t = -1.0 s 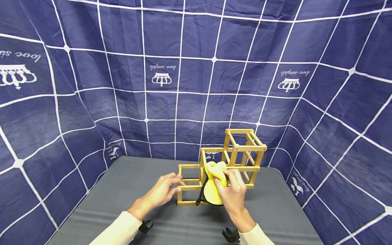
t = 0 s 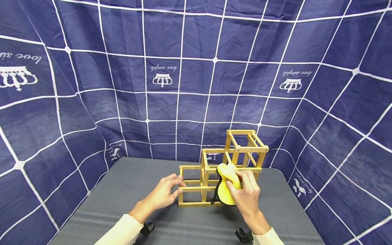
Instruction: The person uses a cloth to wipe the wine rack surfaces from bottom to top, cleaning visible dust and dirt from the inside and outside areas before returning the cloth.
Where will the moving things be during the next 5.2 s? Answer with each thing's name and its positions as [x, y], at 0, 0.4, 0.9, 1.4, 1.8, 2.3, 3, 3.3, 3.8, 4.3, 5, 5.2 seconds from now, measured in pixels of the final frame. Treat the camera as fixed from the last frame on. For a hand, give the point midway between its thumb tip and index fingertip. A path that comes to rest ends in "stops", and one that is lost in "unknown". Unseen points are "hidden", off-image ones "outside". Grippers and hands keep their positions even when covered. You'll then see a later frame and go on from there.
yellow cloth with black trim: [227, 184] [250, 183] [259, 183] [262, 182] [248, 172] [241, 171] [242, 171] [256, 175] [266, 172] [262, 180] [264, 174] [267, 175]
right hand: [230, 178] [255, 177] [267, 177] [270, 176] [252, 169] [239, 167] [242, 163] [259, 167] [274, 160] [265, 169] [270, 162] [275, 163]

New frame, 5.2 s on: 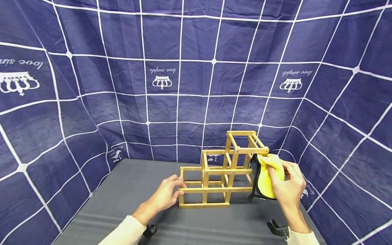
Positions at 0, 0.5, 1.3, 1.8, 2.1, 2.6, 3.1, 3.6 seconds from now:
yellow cloth with black trim: [267, 176] [269, 158] [244, 152] [245, 152] [256, 152] [265, 158] [273, 170] [233, 191]
right hand: [276, 164] [277, 154] [239, 149] [241, 150] [256, 150] [275, 151] [282, 165] [235, 192]

